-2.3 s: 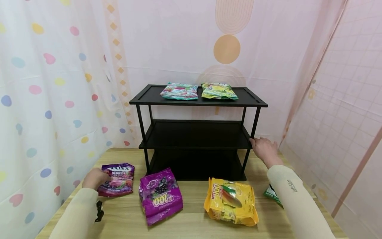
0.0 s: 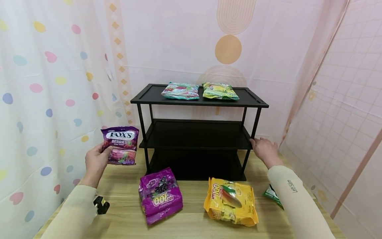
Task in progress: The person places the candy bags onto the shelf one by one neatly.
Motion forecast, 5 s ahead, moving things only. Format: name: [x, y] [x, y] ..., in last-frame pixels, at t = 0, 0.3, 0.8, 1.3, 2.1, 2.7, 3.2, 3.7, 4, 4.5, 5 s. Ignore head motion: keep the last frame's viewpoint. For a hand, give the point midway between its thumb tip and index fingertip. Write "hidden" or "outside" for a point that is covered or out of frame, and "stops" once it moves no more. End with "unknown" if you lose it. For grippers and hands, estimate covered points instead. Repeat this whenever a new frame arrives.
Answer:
purple Fox's Berries candy bag: [121, 146] [120, 143] [121, 138] [125, 137] [138, 136] [152, 135] [163, 135] [172, 132] [177, 130] [180, 130] [181, 135]
left hand: [102, 143] [102, 141] [104, 137] [108, 134] [121, 134] [135, 132] [146, 131] [154, 127] [159, 125] [163, 125] [165, 131]

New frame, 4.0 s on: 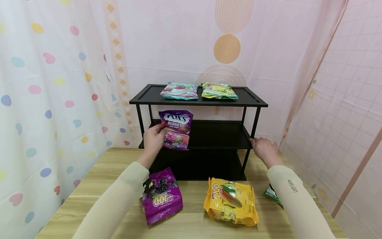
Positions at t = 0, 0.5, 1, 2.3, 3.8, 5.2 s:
left hand: [158, 126] [162, 125] [164, 131] [176, 143] [172, 144] [175, 145]

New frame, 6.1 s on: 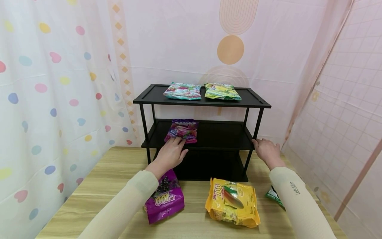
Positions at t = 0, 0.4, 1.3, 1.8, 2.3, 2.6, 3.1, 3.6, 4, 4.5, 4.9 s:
left hand: [178, 144] [179, 144] [179, 143] [174, 140] [162, 137] [153, 137] [144, 138] [138, 137] stops

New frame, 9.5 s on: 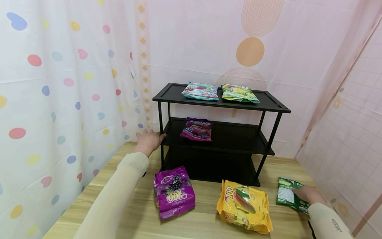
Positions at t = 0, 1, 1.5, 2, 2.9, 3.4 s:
dark green candy bag: hidden hidden hidden [302, 188] [299, 186] [294, 183]

